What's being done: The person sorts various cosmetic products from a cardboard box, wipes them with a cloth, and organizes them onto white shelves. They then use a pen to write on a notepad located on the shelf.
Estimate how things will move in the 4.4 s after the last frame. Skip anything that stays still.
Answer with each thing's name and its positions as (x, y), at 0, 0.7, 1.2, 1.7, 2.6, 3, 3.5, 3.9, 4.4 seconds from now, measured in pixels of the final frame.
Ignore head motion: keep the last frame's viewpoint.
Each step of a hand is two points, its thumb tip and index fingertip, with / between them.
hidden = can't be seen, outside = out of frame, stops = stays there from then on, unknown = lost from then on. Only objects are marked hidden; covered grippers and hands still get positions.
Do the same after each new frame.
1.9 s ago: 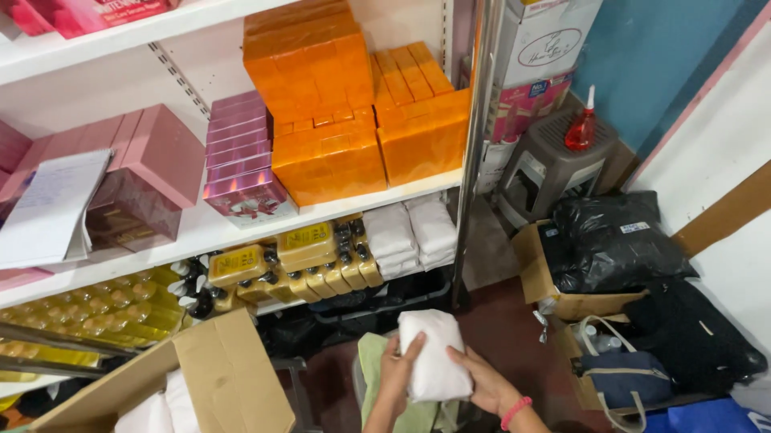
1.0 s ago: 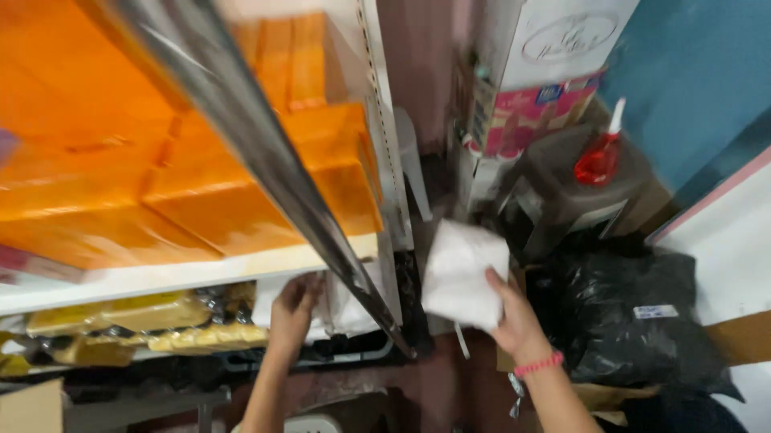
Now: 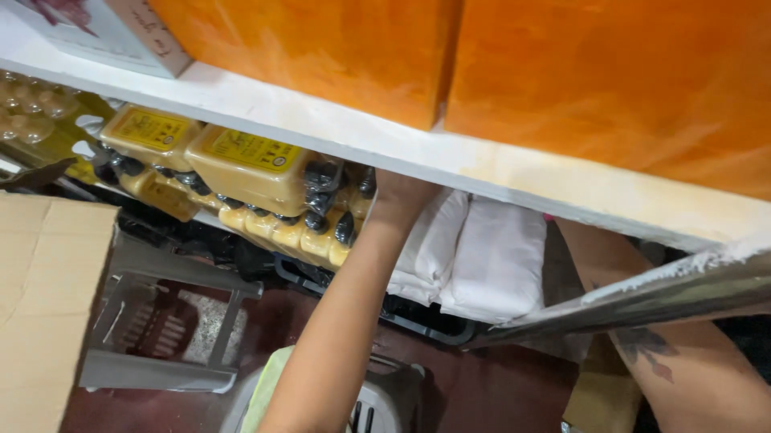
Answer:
white packet with loose plastic end: outside outside outside outside outside (34, 274) outside outside (27, 268)
open cardboard box: (42, 313) (42, 313) (42, 313) (42, 313) (42, 313) (42, 313) (42, 313) outside outside
left hand: (438, 139)/(424, 130) (348, 249)/(348, 210) (168, 383)/(159, 318) (12, 404)/outside (48, 314)/(54, 310) (62, 313)/(70, 319) outside/(27, 298) outside/(12, 258) outside
right hand: (523, 261)/(519, 259) (538, 293)/(539, 300) (351, 396)/(407, 366) outside/(188, 391) (1, 329)/(52, 288) (99, 297)/(162, 304) (20, 283)/(76, 289) (54, 271)/(105, 270) (95, 254)/(123, 260)

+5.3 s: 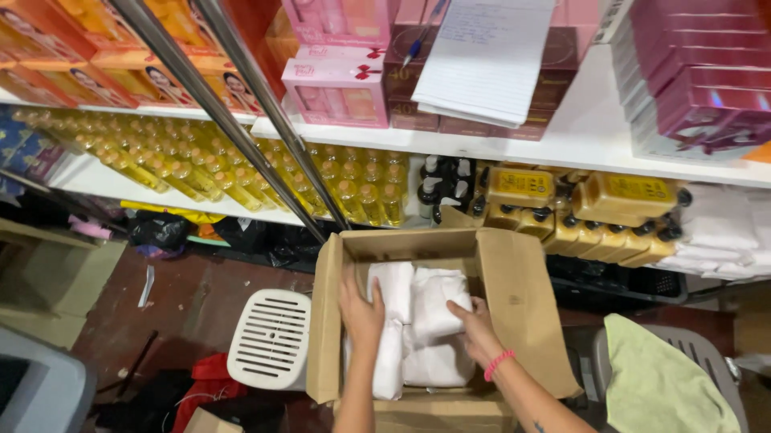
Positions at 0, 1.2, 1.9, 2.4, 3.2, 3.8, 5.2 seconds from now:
white packet with loose plastic end: (440, 303) (662, 383) (733, 370) (750, 330) outside outside hidden
light green cloth: (663, 385) (663, 385) (736, 398) outside (628, 428) hidden hidden
left hand: (375, 283)/(348, 269) (578, 391)/(574, 344) (639, 353)/(628, 340) (658, 343)/(674, 336) (647, 337)/(657, 340) outside (767, 221)/(758, 197)
right hand: (452, 303)/(463, 299) (660, 355)/(671, 309) outside/(757, 406) (734, 408)/outside (675, 400)/(670, 377) outside (743, 196)/(695, 198)

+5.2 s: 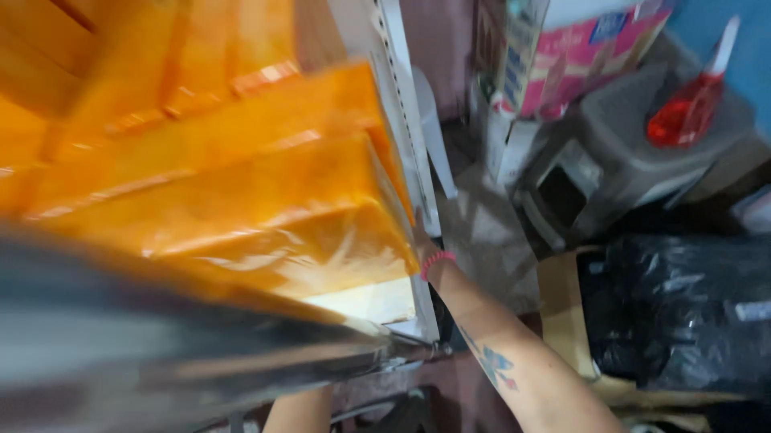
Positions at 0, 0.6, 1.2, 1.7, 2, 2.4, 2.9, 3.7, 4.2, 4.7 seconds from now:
left hand: (382, 255)/(363, 229) (327, 391)/(288, 347) outside outside outside outside outside outside outside outside
right hand: (412, 207)/(385, 219) (452, 347)/(487, 299) outside outside outside outside outside outside outside outside

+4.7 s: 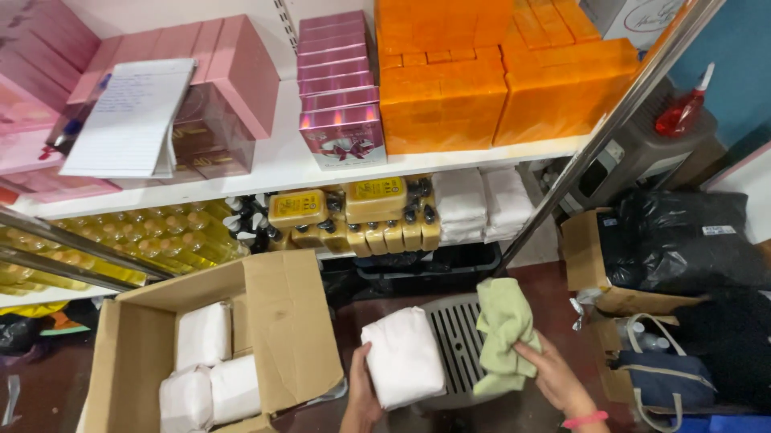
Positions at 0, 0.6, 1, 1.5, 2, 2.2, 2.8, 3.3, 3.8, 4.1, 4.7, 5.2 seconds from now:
white wrapped packet: (404, 356) (410, 392) (395, 396) (373, 402) (381, 428) (432, 406) (476, 311) (468, 203) (471, 205) (457, 198) stops
light green cloth: (505, 334) (413, 345) (342, 398) (389, 361) (378, 375) (430, 350) (514, 325) (500, 226) (498, 218) (503, 228) (471, 333) (461, 351)
left hand: (366, 343)/(395, 339) (366, 339)/(401, 332) (328, 347)/(367, 333) (345, 347)/(373, 336) (360, 350)/(394, 344) (384, 345)/(423, 340) (490, 324)/(468, 301) (473, 209)/(447, 193) (465, 211)/(448, 192) (466, 245)/(454, 215) (378, 355)/(363, 325) (221, 382)/(202, 371)
right hand: (511, 346)/(503, 330) (385, 316)/(404, 306) outside/(342, 388) (366, 332)/(378, 309) (352, 377)/(373, 333) (415, 329)/(420, 314) (516, 337)/(526, 303) (499, 221)/(511, 198) (493, 204)/(503, 188) (494, 250)/(506, 226) (436, 339)/(455, 307) (238, 388)/(246, 350)

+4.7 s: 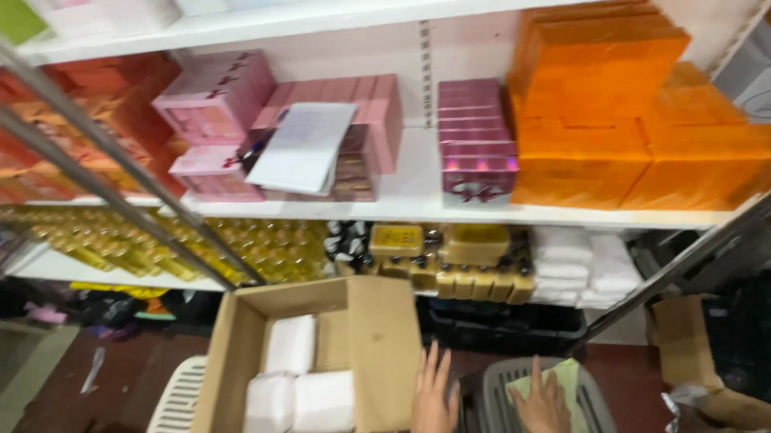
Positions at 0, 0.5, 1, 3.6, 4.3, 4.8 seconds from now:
white wrapped packet: (323, 401) (323, 401) (317, 398) hidden (530, 387) (544, 408)
light green cloth: (548, 391) (534, 407) (534, 407) (553, 396) (553, 341) (553, 378)
left hand: (454, 388)/(444, 353) (297, 377)/(283, 362) (302, 393)/(294, 375) unknown
right hand: (508, 387)/(533, 359) (319, 385)/(330, 351) (332, 409)/(335, 360) (567, 420)/(562, 393) (538, 344)/(550, 323) (537, 338)/(533, 339)

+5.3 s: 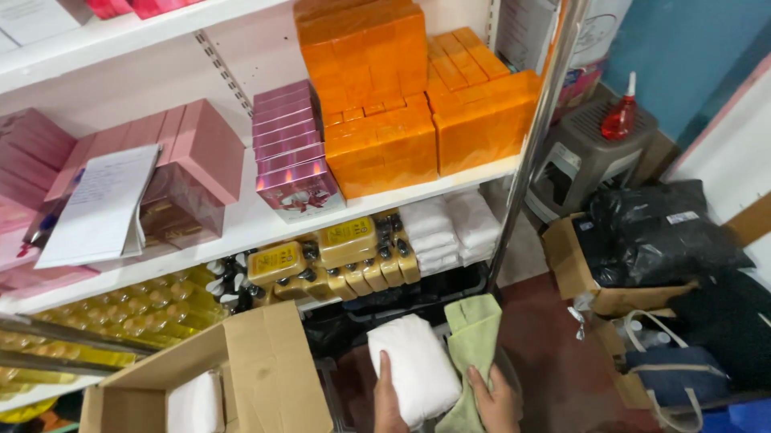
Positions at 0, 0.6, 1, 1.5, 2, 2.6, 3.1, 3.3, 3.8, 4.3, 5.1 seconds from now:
white wrapped packet: (413, 367) (489, 335) (592, 262) (529, 181) hidden hidden hidden hidden hidden hidden hidden
light green cloth: (472, 361) (448, 371) stops
left hand: (382, 351)/(404, 350) (462, 305)/(471, 312) (583, 251)/(561, 249) (452, 225)/(443, 218) (464, 212)/(447, 208) (458, 215)/(449, 207) (439, 316)/(416, 284) (411, 352)/(387, 321) (312, 430)/(277, 405) (223, 428)/(193, 422) (193, 398)/(192, 407)
right hand: (465, 369)/(470, 358) (509, 323)/(502, 308) (608, 257)/(583, 257) (539, 173)/(530, 166) (459, 162)/(461, 144) (494, 176)/(500, 156) (498, 276)/(507, 256) (458, 320)/(467, 287) (353, 425)/(352, 376) outside/(259, 395) (224, 426)/(241, 405)

